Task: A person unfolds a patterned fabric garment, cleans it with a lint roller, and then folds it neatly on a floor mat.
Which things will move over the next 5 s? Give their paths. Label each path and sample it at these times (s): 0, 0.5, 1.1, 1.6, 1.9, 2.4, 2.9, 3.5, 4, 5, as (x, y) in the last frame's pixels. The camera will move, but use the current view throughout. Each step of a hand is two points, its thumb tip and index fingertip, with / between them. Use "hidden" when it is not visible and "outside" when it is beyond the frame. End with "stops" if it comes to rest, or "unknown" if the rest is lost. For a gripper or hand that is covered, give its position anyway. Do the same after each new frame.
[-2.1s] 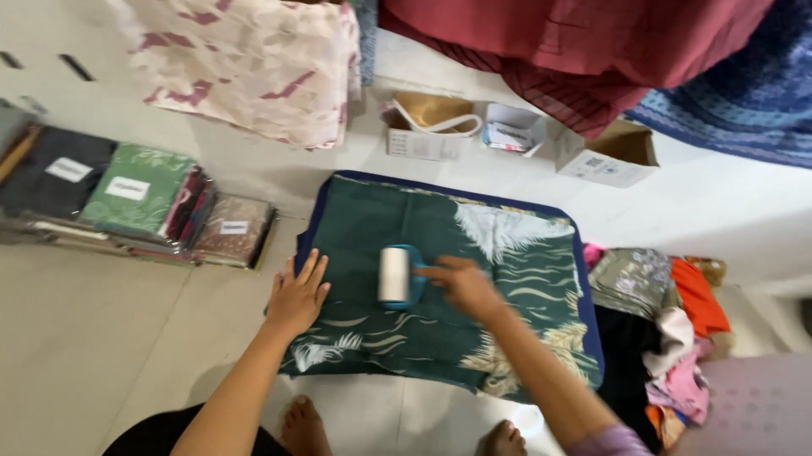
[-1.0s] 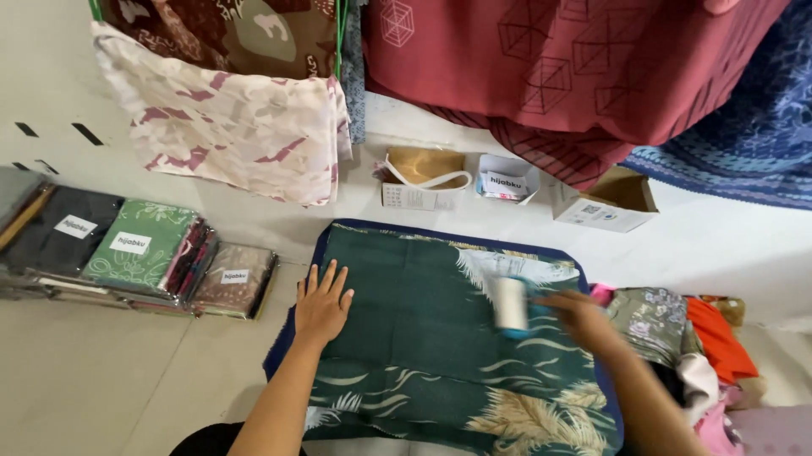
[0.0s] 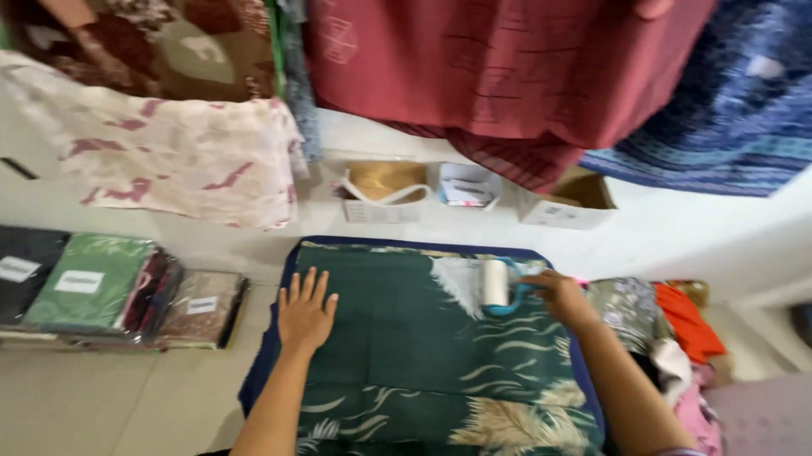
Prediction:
blue lint roller with white roll: (509, 285) (573, 265) (579, 193) (598, 211) stops
green feather-patterned scarf: (429, 355) (429, 355) (429, 355) (429, 355) (429, 355) (429, 355) (429, 355) (437, 371) (423, 385) (423, 387)
left hand: (334, 297)/(324, 275) (323, 273)/(306, 253) (141, 294)/(91, 293) (223, 354)/(209, 347) (201, 329)/(133, 289) (173, 310)/(117, 287) (278, 410)/(278, 375) (275, 455)/(273, 437) (279, 398)/(250, 400) (253, 394)/(238, 402)
right hand: (531, 292)/(516, 281) (598, 285)/(595, 263) (600, 207)/(601, 204) (558, 283)/(541, 266) (515, 331)/(492, 299) (521, 343)/(504, 323) (513, 398)/(498, 372) (539, 439)/(532, 431) (572, 415)/(581, 408) (586, 433)/(594, 439)

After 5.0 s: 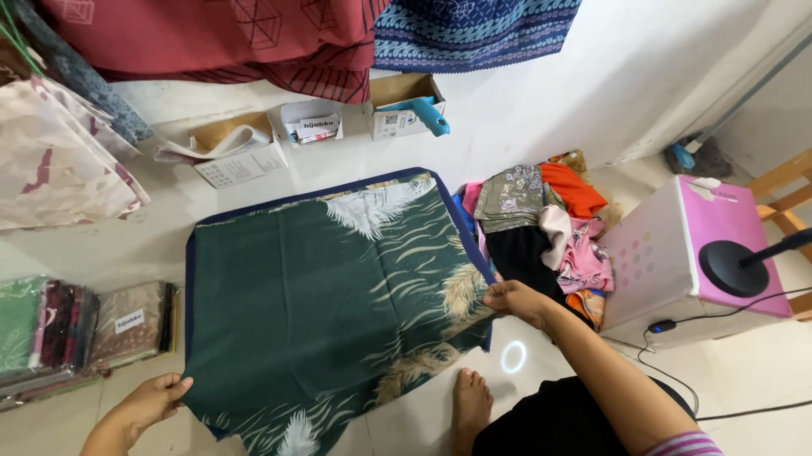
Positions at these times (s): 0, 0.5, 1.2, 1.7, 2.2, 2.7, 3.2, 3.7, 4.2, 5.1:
blue lint roller with white roll: (420, 110) (420, 110) (420, 110) (420, 110) (420, 110) (420, 110) (402, 93) (346, 212) (317, 281) (325, 240)
green feather-patterned scarf: (335, 312) (334, 314) (328, 275) (350, 272) (340, 265) (331, 278) stops
left hand: (194, 375)/(182, 386) (196, 386)/(179, 389) (130, 229)/(132, 239) (201, 234)/(196, 240) (205, 223)/(186, 214) (192, 265)/(170, 253) (138, 283)/(110, 270) (184, 325)/(179, 298) (225, 346)/(207, 308) (239, 272)/(225, 256)
right hand: (483, 301)/(489, 303) (482, 305)/(488, 305) (451, 147)/(452, 154) (434, 180)/(443, 184) (427, 177)/(435, 163) (451, 207)/(455, 186) (415, 103)/(411, 84) (386, 214)/(378, 201) (342, 270)/(322, 273) (355, 234)/(329, 232)

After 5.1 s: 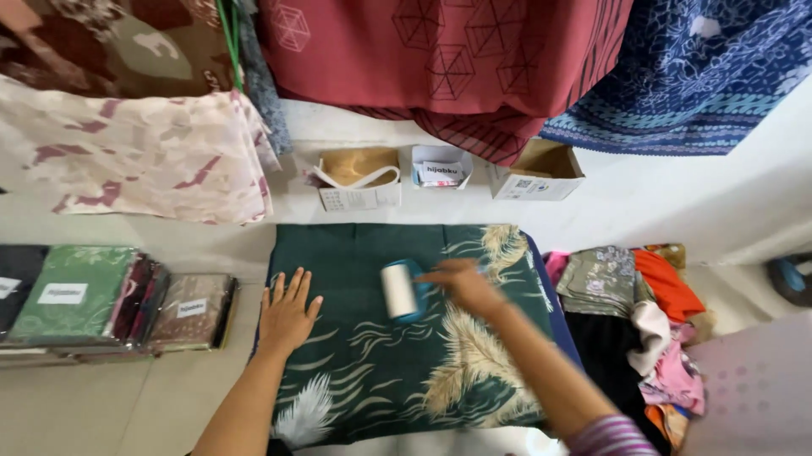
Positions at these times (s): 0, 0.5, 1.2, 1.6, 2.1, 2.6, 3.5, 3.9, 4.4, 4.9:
blue lint roller with white roll: (412, 288) (477, 259) (511, 250) (548, 256) (546, 168) (564, 183) stops
green feather-patterned scarf: (406, 329) (406, 329) (406, 329) (406, 329) (406, 329) (401, 333) (414, 332) (424, 291) (413, 282) (415, 281)
left hand: (320, 298)/(308, 276) (326, 282)/(311, 269) (319, 276)/(302, 253) (302, 270)/(282, 246) (286, 286)/(274, 263) (279, 351)/(258, 336) (268, 330)/(245, 330) (277, 255)/(271, 258) (278, 259)/(257, 254) (318, 400)/(314, 393)
right hand: (446, 289)/(421, 282) (510, 265)/(491, 255) (546, 251)/(520, 242) (583, 255)/(568, 241) (565, 182)/(561, 177) (576, 291)/(577, 287) (547, 341)/(542, 337) (556, 263)/(553, 264) (535, 260)/(544, 255) (522, 387)/(521, 383)

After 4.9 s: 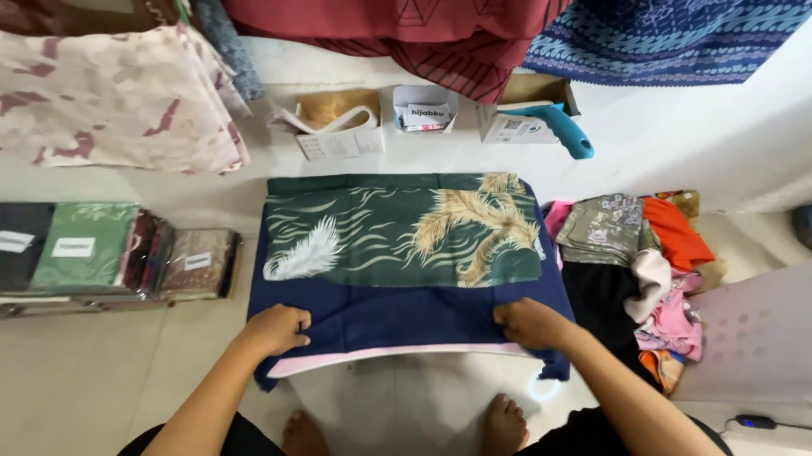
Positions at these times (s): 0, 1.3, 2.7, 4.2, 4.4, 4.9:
blue lint roller with white roll: (553, 123) (553, 123) (583, 105) (484, 258) (546, 263) (550, 92)
left hand: (307, 344)/(303, 338) (273, 260)/(261, 266) (287, 265)/(284, 242) (282, 263)/(281, 238) stops
right hand: (505, 333)/(505, 330) (519, 261)/(535, 273) (593, 158)/(606, 135) (515, 259)/(499, 254) (574, 266)/(565, 263) (580, 114)/(575, 89)

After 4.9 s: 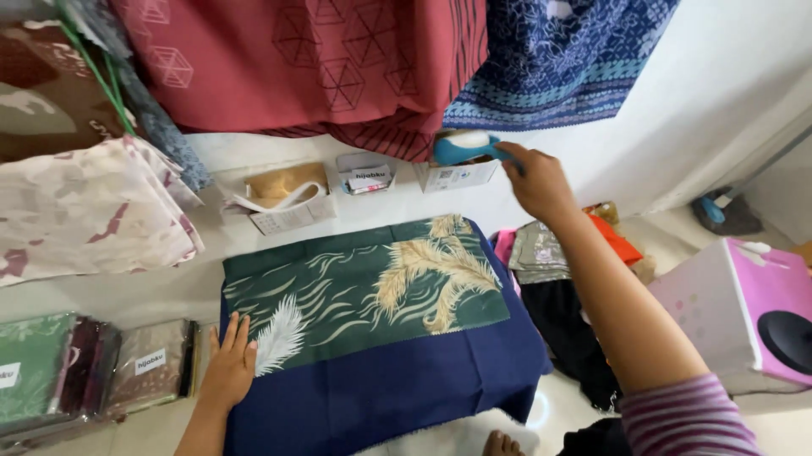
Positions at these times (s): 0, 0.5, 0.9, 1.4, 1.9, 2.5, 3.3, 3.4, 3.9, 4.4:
blue lint roller with white roll: (480, 148) (476, 162) (488, 167) stops
green feather-patterned scarf: (363, 293) (363, 293) (361, 296) (364, 284) (395, 364) (385, 348) (382, 346) (386, 344) (377, 344) (391, 343)
left hand: (253, 343)/(247, 318) (254, 345)/(247, 321) (260, 382)/(260, 364) (237, 332)/(236, 334) (252, 372)/(259, 360) (279, 343)/(272, 333) (256, 317)/(249, 314) (254, 310)/(246, 313) (239, 303)/(236, 308) (201, 339)/(200, 331)
right hand: (508, 165)/(499, 145) (490, 180)/(492, 161) (484, 331)/(475, 311) (487, 284)/(486, 280) (525, 302)/(520, 300) (477, 298)/(476, 295) (485, 267)/(487, 269) (476, 272)/(483, 265) (487, 273)/(489, 264) (538, 269)/(536, 263)

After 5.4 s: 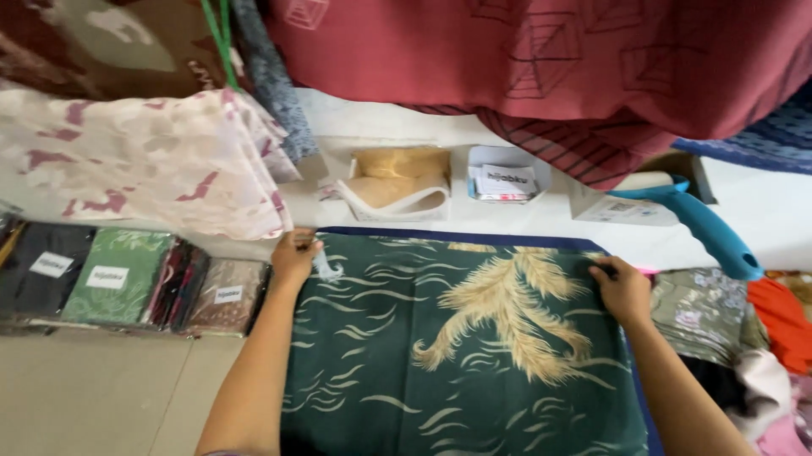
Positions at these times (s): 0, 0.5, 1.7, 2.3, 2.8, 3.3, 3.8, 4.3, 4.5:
green feather-patterned scarf: (459, 348) (450, 344) (443, 347) (495, 377) (490, 392) (485, 398) (509, 421) (514, 387) (516, 395)
left hand: (320, 242)/(311, 234) (306, 250)/(301, 244) (291, 239)/(289, 234) (218, 231)/(210, 229) (200, 230)/(192, 228) (206, 264)/(199, 258) (247, 246)/(243, 240) (204, 224)/(192, 216) (147, 211)/(125, 210)
right hand: (593, 270)/(598, 262) (583, 269)/(588, 262) (624, 251)/(623, 252) outside outside outside outside outside outside

